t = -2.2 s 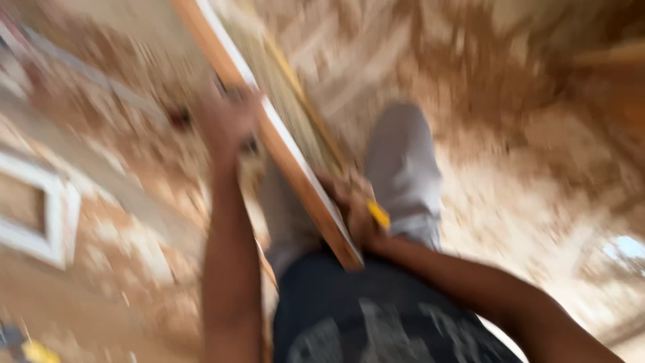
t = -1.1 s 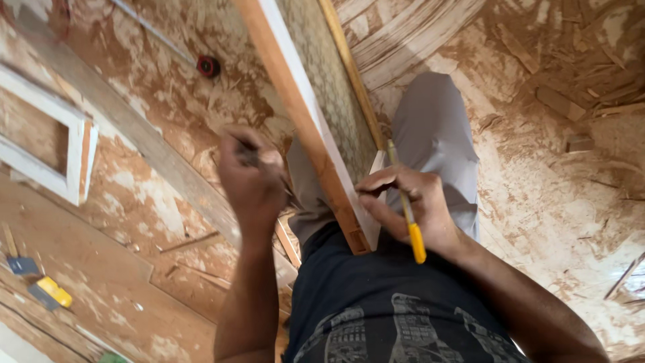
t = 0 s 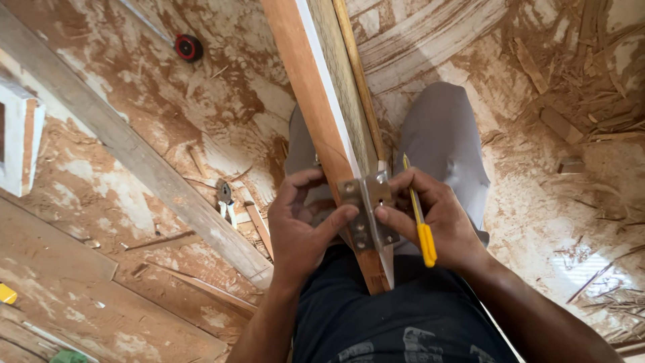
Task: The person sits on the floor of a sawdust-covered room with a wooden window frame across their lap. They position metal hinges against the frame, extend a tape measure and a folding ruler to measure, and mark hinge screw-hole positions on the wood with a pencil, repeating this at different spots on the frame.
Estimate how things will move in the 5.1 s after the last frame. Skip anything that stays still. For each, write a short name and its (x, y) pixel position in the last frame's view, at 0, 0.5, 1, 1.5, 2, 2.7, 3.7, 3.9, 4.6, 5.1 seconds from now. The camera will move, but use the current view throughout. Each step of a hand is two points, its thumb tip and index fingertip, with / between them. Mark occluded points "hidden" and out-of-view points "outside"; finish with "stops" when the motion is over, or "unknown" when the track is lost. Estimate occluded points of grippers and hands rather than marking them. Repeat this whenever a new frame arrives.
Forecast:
wooden window frame with patterned panel: (328, 116) (323, 105) (327, 107) (329, 112) (336, 112) (345, 145) (352, 150) (343, 117) (339, 119) (331, 121)
steel butt hinge: (367, 212) (365, 222) (365, 217) (367, 222) (368, 221) (356, 219) (348, 203) (358, 202) (373, 206) (364, 212)
pen with yellow cap: (418, 214) (415, 238) (413, 241) (415, 240) (417, 244) (428, 234) (407, 233) (430, 229) (434, 123) (417, 145)
left hand: (352, 211)/(325, 175) (356, 219)/(328, 186) (360, 231)/(333, 197) (362, 241)/(339, 212) (364, 235)/(344, 211) (343, 219)/(326, 192) (336, 207)/(318, 175) (350, 200)/(330, 167) (371, 200)/(329, 149) (368, 206)/(330, 146)
right hand: (381, 214)/(388, 202) (383, 226)/(389, 207) (370, 234)/(383, 211) (372, 235)/(380, 216) (375, 235)/(386, 218) (398, 231)/(392, 221) (379, 235)/(378, 233) (398, 234)/(397, 216) (374, 165)/(373, 154) (356, 178)/(357, 168)

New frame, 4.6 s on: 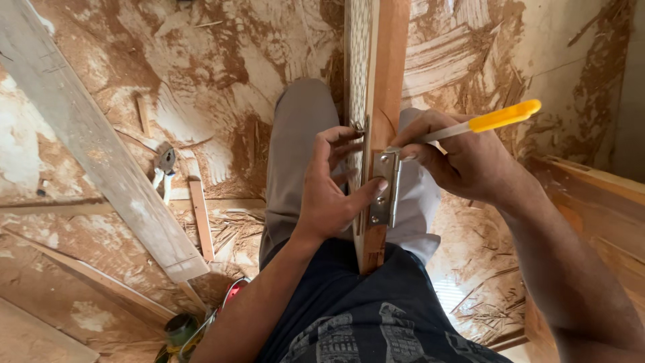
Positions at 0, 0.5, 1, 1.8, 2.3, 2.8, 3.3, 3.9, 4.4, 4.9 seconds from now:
wooden window frame with patterned panel: (375, 106) (375, 104) (379, 104) (377, 97) (377, 98) (376, 121) (367, 128) (370, 137) (372, 134) (372, 122)
pen with yellow cap: (466, 127) (464, 137) (464, 166) (487, 162) (480, 162) (466, 288) (426, 279) (454, 293) (441, 284) (436, 208)
left hand: (386, 182)/(352, 131) (387, 186)/(367, 126) (387, 185)/(369, 129) (383, 186)/(367, 131) (384, 186)/(370, 128) (381, 184)/(368, 129) (379, 181)/(364, 125) (380, 180)/(367, 125) (382, 180)/(366, 128) (384, 178)/(368, 119)
right hand: (402, 151)/(403, 142) (395, 156)/(397, 148) (404, 161)/(400, 166) (410, 165)/(411, 160) (414, 160)/(407, 163) (417, 252)/(422, 253) (389, 244)/(395, 247) (414, 250)/(420, 256) (403, 242)/(410, 250) (386, 193)/(411, 168)

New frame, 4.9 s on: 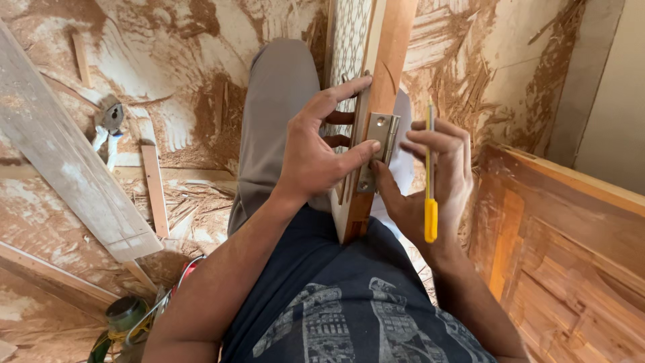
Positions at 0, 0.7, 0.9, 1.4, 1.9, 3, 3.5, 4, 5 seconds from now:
wooden window frame with patterned panel: (371, 81) (367, 86) (367, 83) (370, 77) (368, 70) (371, 66) (369, 75) stops
steel butt hinge: (377, 152) (378, 148) (378, 148) (386, 149) (391, 129) (389, 149) (378, 156) stops
pen with yellow cap: (430, 173) (433, 150) (431, 150) (471, 185) (396, 166) (495, 109) (417, 183) stops
left hand: (377, 143)/(367, 78) (374, 189)/(349, 125) (375, 178)/(347, 127) (381, 181)/(336, 126) (385, 177)/(332, 128) (381, 182)/(354, 133) (371, 194)/(356, 141) (354, 142)/(335, 107) (377, 152)/(350, 85)
right hand: (378, 159)/(411, 130) (376, 160)/(432, 116) (378, 161)/(430, 114) (398, 175)/(396, 158) (364, 193)/(378, 183) (441, 93)/(449, 72) (381, 165)/(392, 154) (377, 160)/(387, 157) (376, 162)/(389, 155)

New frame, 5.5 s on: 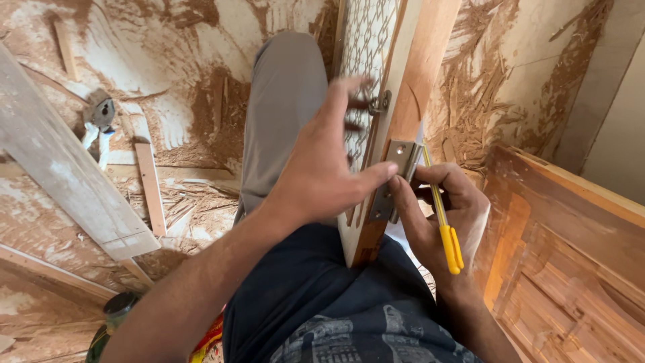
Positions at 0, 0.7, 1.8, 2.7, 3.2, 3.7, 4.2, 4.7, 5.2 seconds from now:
wooden window frame with patterned panel: (391, 96) (369, 68) (397, 53) (401, 47) (401, 53) (419, 41) (412, 47) (362, 57) (386, 110)
steel butt hinge: (396, 179) (379, 206) (406, 205) (395, 203) (406, 207) (406, 197) (406, 186) (405, 175) (442, 173)
pen with yellow cap: (440, 212) (439, 220) (413, 250) (400, 267) (422, 253) (428, 274) (443, 278) (453, 203) (477, 214)
left hand: (397, 165)/(367, 76) (436, 148)/(546, 58) (446, 120)/(582, 70) (439, 139)/(579, 64) (441, 152)/(597, 64) (445, 127)/(589, 60) (463, 92)/(590, 51) (431, 29)/outside (355, 170)/(344, 146)
right hand: (396, 180)/(411, 178) (398, 179)/(404, 171) (398, 187)/(406, 201) (382, 211)/(397, 220) (405, 188)/(413, 199) (400, 214)/(414, 229) (415, 225)/(429, 236) (407, 180)/(430, 180) (437, 191)/(457, 190)

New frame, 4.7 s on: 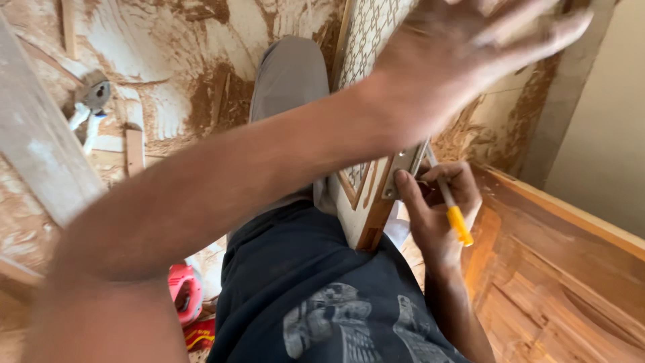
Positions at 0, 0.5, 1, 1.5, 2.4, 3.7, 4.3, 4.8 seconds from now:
wooden window frame with patterned panel: (373, 61) (393, 109) (393, 117) (396, 117) (400, 124) (405, 136) (407, 137) (402, 102)
steel butt hinge: (405, 171) (437, 172) (400, 164) (416, 164) (344, 143) (377, 147) (379, 146) (365, 148)
pen with yellow cap: (448, 199) (468, 210) (436, 197) (447, 201) (452, 233) (455, 241) (459, 241) (488, 239)
left hand: (439, 39)/(577, 15) (361, 163)/(352, 140) (375, 173)/(370, 147) (386, 173)/(377, 136) (345, 138)/(356, 146) (397, 181)/(362, 153) (398, 182)/(364, 154) (382, 179)/(358, 153)
right hand: (406, 176)/(427, 177) (432, 188)/(450, 188) (396, 180)/(415, 179) (412, 181)/(425, 180) (403, 204)/(414, 203) (397, 208)/(412, 211) (399, 210)/(414, 213) (431, 198)/(434, 197)

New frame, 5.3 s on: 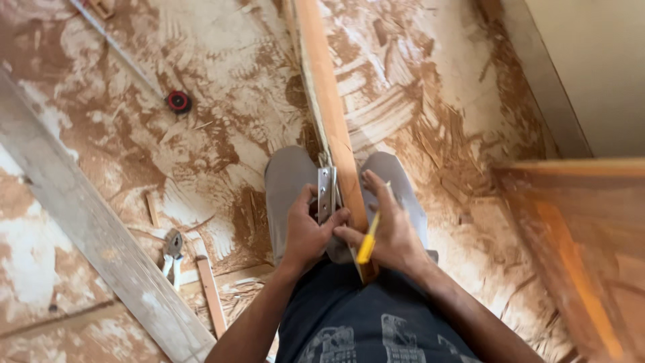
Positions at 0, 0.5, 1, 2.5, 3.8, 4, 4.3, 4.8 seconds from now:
wooden window frame with patterned panel: (328, 116) (342, 85) (327, 58) outside outside outside outside outside
steel butt hinge: (326, 193) (340, 177) (284, 55) (301, 1) outside outside outside outside
pen with yellow cap: (373, 227) (384, 237) (377, 251) outside outside outside outside outside
left hand: (349, 211)/(330, 199) (348, 193)/(336, 181) (322, 64)/(270, 58) (313, 2)/outside outside outside outside outside
right hand: (341, 230)/(371, 171) (365, 230)/(375, 180) (361, 239)/(370, 195) outside outside outside outside outside

